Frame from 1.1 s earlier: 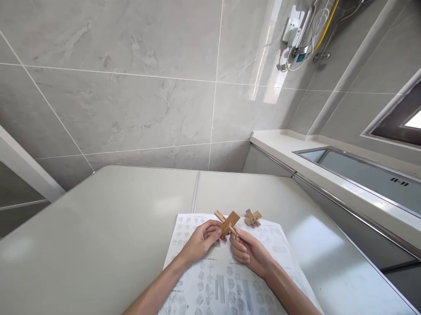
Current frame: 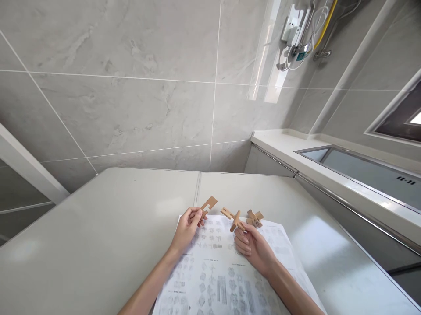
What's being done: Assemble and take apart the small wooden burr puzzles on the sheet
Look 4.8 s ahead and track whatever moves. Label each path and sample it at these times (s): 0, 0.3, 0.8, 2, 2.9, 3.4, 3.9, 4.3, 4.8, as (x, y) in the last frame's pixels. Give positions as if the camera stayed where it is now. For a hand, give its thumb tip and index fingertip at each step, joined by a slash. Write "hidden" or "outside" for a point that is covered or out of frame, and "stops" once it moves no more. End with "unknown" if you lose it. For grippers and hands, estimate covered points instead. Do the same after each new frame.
brown wooden slat with side-opening slot: (206, 208) (204, 211) (201, 215) (201, 214) (195, 217) (191, 219) stops
brown notched wooden slat: (232, 219) (231, 219) (230, 221) (228, 223) (224, 230) stops
brown wooden slat with closed slot: (236, 221) (234, 222) (233, 224) (231, 226) (228, 233) (226, 235) (227, 235) (232, 237) (233, 235)
left hand: (203, 210)/(204, 215) (200, 212)/(200, 217) (200, 216)/(196, 223) (197, 222)/(206, 222) (210, 215)/(210, 223) (215, 223)/(215, 229) stops
right hand: (242, 223)/(245, 237) (241, 223)/(244, 238) (239, 225)/(243, 240) (237, 226)/(242, 242) (233, 233)/(240, 246) (234, 233)/(226, 231) (236, 235)/(226, 229) (235, 234)/(231, 231) (237, 231)/(230, 230)

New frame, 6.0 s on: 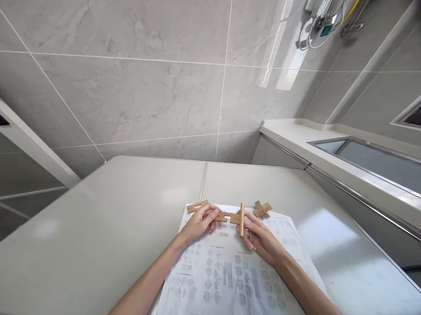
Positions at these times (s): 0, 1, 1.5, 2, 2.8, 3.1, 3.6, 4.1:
brown notched wooden slat: (228, 216) (236, 223) (232, 222) (223, 220) (220, 220) (219, 221) (225, 219) (228, 222)
brown wooden slat with closed slot: (242, 220) (257, 227) (253, 225) (241, 222) (238, 233) (236, 235) (232, 237) (225, 235)
left hand: (221, 210)/(221, 216) (231, 221)/(227, 230) (229, 219)/(224, 229) (220, 219)/(218, 225) (218, 219)/(218, 223) (219, 219)/(218, 222) (235, 239)/(233, 225) (225, 240)/(235, 222)
right hand: (243, 220)/(239, 217) (244, 226)/(237, 221) (250, 221)/(245, 217) (240, 218)/(244, 224) (239, 225)/(240, 218) (237, 226)/(239, 219) (235, 227)/(234, 222) (235, 229)/(231, 225)

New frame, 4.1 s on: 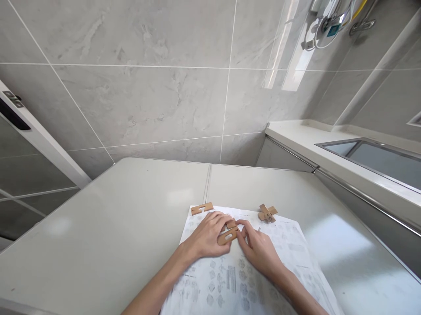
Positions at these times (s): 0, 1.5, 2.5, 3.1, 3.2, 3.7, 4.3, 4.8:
brown notched wooden slat: (230, 224) hidden (201, 215) (193, 215) stops
brown wooden slat with closed slot: (228, 236) (206, 225) (203, 221) (194, 223) stops
pale notched wooden block: (268, 214) (268, 214) (268, 214) (254, 211) (247, 214) (232, 227) (234, 241) (234, 237)
pale notched wooden block: (264, 210) (264, 210) (264, 210) (256, 209) (250, 213) (228, 225) (230, 235) (228, 233)
pale notched wooden block: (262, 216) (262, 216) (262, 216) (255, 216) (248, 221) (229, 233) (230, 246) (231, 244)
left hand: (228, 242)/(238, 225) (214, 228)/(217, 218) (211, 223)/(213, 211) (218, 218)/(220, 212) (223, 222)/(224, 215) (237, 240)/(237, 219) (237, 264)/(243, 236) (236, 258)/(238, 231)
right hand: (239, 231)/(235, 227) (239, 229)/(236, 232) (280, 209)/(277, 209) (260, 211)/(256, 209) (256, 214)/(252, 207) (239, 232)/(238, 221) (237, 249)/(239, 268) (234, 242)/(243, 257)

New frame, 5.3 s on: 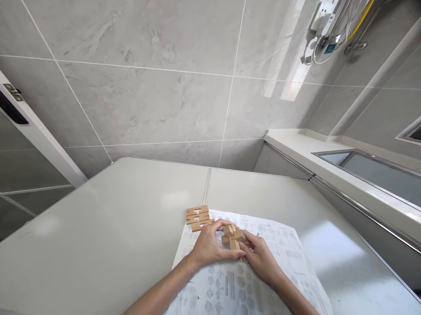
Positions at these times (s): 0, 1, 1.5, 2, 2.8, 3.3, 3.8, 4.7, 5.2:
pale notched wooden block: (235, 236) (238, 232) (240, 232) hidden hidden (234, 234) (234, 233) (231, 239) (197, 252)
pale notched wooden block: (230, 231) (230, 229) (223, 217) (230, 221) (239, 226) (248, 225) (240, 235) (237, 240) (202, 250)
pale notched wooden block: (234, 243) (232, 238) (222, 224) (230, 230) (232, 234) (222, 228) (228, 236) (226, 243) (192, 257)
left hand: (245, 257)/(237, 229) (244, 242)/(239, 232) (229, 216)/(229, 218) (238, 237)/(233, 217) (242, 248)/(236, 224) (230, 245)/(229, 219) (235, 257)/(237, 227) (242, 257)/(240, 228) (209, 258)/(205, 229)
right hand: (237, 241)/(234, 246) (235, 245)/(240, 222) (238, 239)/(240, 218) (235, 239)/(237, 218) (245, 230)/(241, 228) (257, 217)/(253, 231) (243, 225)/(241, 224) (238, 231)/(235, 228) (235, 233)/(233, 234)

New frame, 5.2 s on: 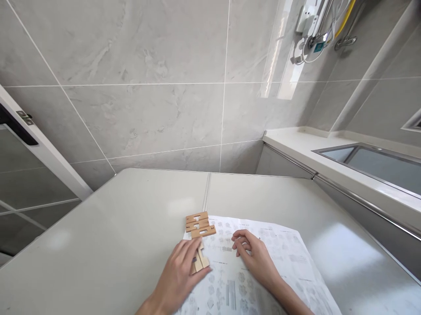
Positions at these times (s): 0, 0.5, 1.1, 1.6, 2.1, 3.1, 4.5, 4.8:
brown wooden slat with side-opening slot: (197, 217) (197, 217) (197, 217) (197, 217) (197, 217) (207, 213) (246, 233) (243, 234)
brown notched wooden slat: (197, 225) (197, 225) (197, 225) (197, 225) (197, 225) (205, 222) (244, 248) (248, 251)
brown wooden slat with closed slot: (203, 232) (203, 232) (203, 232) (203, 232) (203, 232) (212, 229) (264, 250) (268, 238)
pale notched wooden block: (198, 260) (189, 255) (186, 250) stops
pale notched wooden block: (204, 258) (193, 250) (192, 244) stops
pale notched wooden block: (193, 266) (185, 261) (181, 258) stops
left hand: (209, 267)/(205, 237) (196, 252)/(189, 232) (179, 211)/(180, 215) (182, 216)/(182, 221) (181, 216)/(182, 221) (206, 226)/(199, 229) (239, 236)/(238, 240) (257, 260)/(245, 251)
right hand: (235, 239)/(233, 240) (235, 240)/(233, 243) (235, 241)/(234, 245) (236, 243)/(234, 246) (237, 245)/(234, 247) (267, 236)/(264, 243) (264, 249)/(271, 256) (270, 235)/(271, 246)

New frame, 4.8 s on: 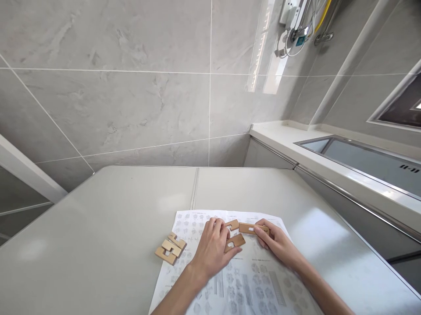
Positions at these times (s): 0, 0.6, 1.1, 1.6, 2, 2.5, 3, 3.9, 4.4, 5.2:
brown notched wooden slat: (234, 242) (241, 232) (242, 232) (243, 233) (242, 234) (241, 235) (241, 235) (241, 233) (242, 230) (243, 228)
brown wooden slat with closed slot: (252, 229) (250, 222) (248, 223) (251, 226) (250, 227) (247, 228) (247, 228) (243, 232) stops
left hand: (243, 250)/(231, 243) (242, 233)/(244, 242) stops
right hand: (254, 225)/(255, 236) (258, 223)/(244, 225) (253, 233)/(241, 216) (255, 237)/(243, 218) (255, 238)/(244, 218) (254, 240)/(242, 220) (253, 241)/(241, 220) (250, 242)/(238, 222) (247, 244)/(236, 223) (250, 241)/(238, 222)

